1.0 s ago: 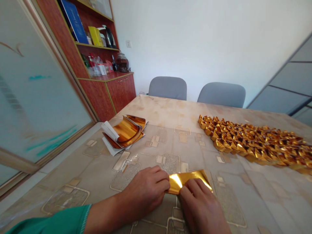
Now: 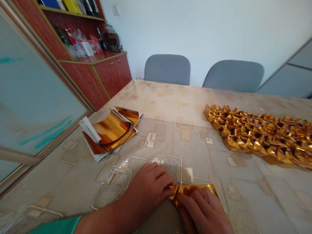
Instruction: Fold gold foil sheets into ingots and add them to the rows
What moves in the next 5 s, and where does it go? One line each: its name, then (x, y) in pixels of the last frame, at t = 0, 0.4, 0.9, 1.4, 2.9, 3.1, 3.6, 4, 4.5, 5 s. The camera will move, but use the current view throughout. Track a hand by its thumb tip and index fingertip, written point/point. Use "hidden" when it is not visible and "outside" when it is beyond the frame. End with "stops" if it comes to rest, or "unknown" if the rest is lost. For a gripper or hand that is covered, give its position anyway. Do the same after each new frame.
gold foil sheet: (183, 191) (183, 191) (184, 190) (181, 190) (183, 194) (183, 193) (191, 203) (198, 191) (206, 189) (205, 185)
left hand: (179, 188)/(171, 188) (179, 191)/(173, 191) (177, 190)/(171, 191) (176, 192)/(170, 187) (179, 225)/(178, 209) (180, 200)/(179, 190) (177, 203)/(182, 199) (187, 204)/(196, 184) (186, 199)/(178, 192) (195, 212)/(178, 193)

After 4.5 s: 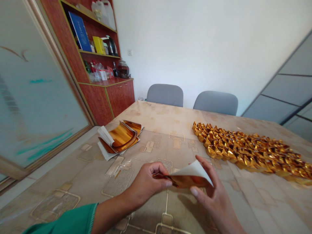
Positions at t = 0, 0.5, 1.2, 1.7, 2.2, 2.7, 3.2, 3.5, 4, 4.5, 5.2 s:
gold foil sheet: (186, 177) (185, 173) (190, 168) (182, 179) (168, 204) (169, 196) (172, 189) (170, 192) (169, 188) stops
left hand: (173, 184)/(167, 181) (177, 188)/(167, 182) (172, 173)/(172, 167) (169, 177)/(165, 167) (173, 184)/(180, 164) (175, 177)/(180, 177) (168, 214)/(170, 204) (161, 205)/(160, 208) (159, 199)/(155, 203) (160, 199)/(154, 199) (159, 222)/(167, 204)
right hand: (191, 186)/(194, 161) (182, 189)/(178, 188) (188, 183)/(184, 181) (197, 197)/(189, 164) (180, 198)/(170, 180) (179, 194)/(172, 190) (172, 203)/(171, 199) (177, 202)/(172, 199) (175, 193)/(176, 199) stops

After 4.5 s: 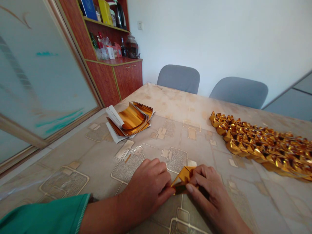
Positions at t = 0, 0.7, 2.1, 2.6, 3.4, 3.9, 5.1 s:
left hand: (173, 189)/(166, 189) (174, 216)/(182, 198) (177, 215)/(179, 198) (180, 189)/(182, 187) (178, 190)/(181, 184) (174, 196)/(187, 173) (179, 169)/(173, 164)
right hand: (189, 185)/(191, 195) (187, 184)/(191, 194) (190, 187)/(188, 183) (191, 187)/(184, 170) (191, 185)/(194, 170) (190, 187)/(196, 169) (200, 182)/(207, 188)

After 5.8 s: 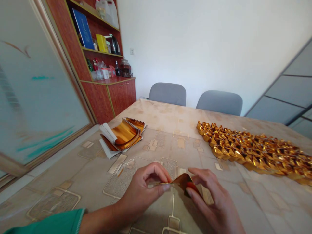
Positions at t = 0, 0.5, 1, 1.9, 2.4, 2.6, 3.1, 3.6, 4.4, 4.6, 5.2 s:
gold foil sheet: (180, 182) (183, 183) (178, 185) (177, 193) (176, 190) (176, 187) (177, 190) (178, 189) (177, 187) (178, 187) (176, 190)
left hand: (170, 184)/(164, 184) (170, 198)/(173, 209) (170, 206)/(180, 206) (167, 202)/(176, 202) (162, 210)/(177, 201) (162, 211)/(181, 195) (165, 211)/(176, 205) (163, 212)/(177, 200) (161, 210)/(178, 201) (168, 208)/(178, 200) (171, 194)/(170, 190)
right hand: (191, 187)/(187, 178) (195, 190)/(194, 200) (186, 202)/(179, 205) (185, 201)/(179, 202) (183, 186)/(182, 188) (183, 184)/(182, 187) (181, 183)/(183, 187) (181, 182)/(183, 181) (178, 185)/(180, 184) (177, 187)/(180, 184) (181, 184)/(177, 184)

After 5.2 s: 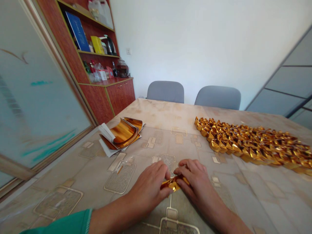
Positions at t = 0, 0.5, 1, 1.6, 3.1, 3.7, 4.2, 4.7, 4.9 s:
gold foil sheet: (174, 183) (175, 180) (176, 170) (178, 181) (180, 190) (174, 180) (174, 182) (177, 187) (175, 187)
left hand: (169, 187)/(168, 183) (173, 181)/(169, 189) (173, 167)/(169, 176) (180, 179)/(173, 182) (182, 191)/(179, 185) (175, 173)/(172, 168) (174, 174)/(164, 153) (178, 182)/(178, 171) (176, 180)/(175, 170)
right hand: (178, 178)/(174, 177) (178, 177)/(180, 186) (188, 170)/(181, 172) (183, 173)/(180, 174) (182, 176)/(184, 187) (183, 177)/(177, 174) (180, 187)/(171, 181) (180, 191)/(173, 191) (181, 193)/(171, 189)

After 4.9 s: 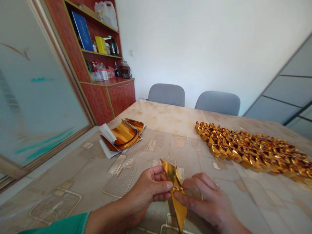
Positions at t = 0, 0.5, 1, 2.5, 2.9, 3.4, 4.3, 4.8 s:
gold foil sheet: (177, 192) (171, 185) (171, 192) (171, 179) (169, 178) (169, 177) (170, 178) (172, 180)
left hand: (178, 186)/(176, 174) (175, 184)/(174, 178) (178, 188)/(174, 180) (174, 179)/(174, 178) (170, 172)/(171, 172) (170, 172)/(171, 172) (174, 181)/(177, 183) (177, 184)/(177, 185)
right hand: (183, 199)/(173, 194) (178, 193)/(171, 196) (171, 206)/(167, 206) (179, 192)/(177, 196) (177, 196)/(175, 198) (178, 194)/(171, 188) (176, 191)/(178, 203) (180, 185)/(183, 195)

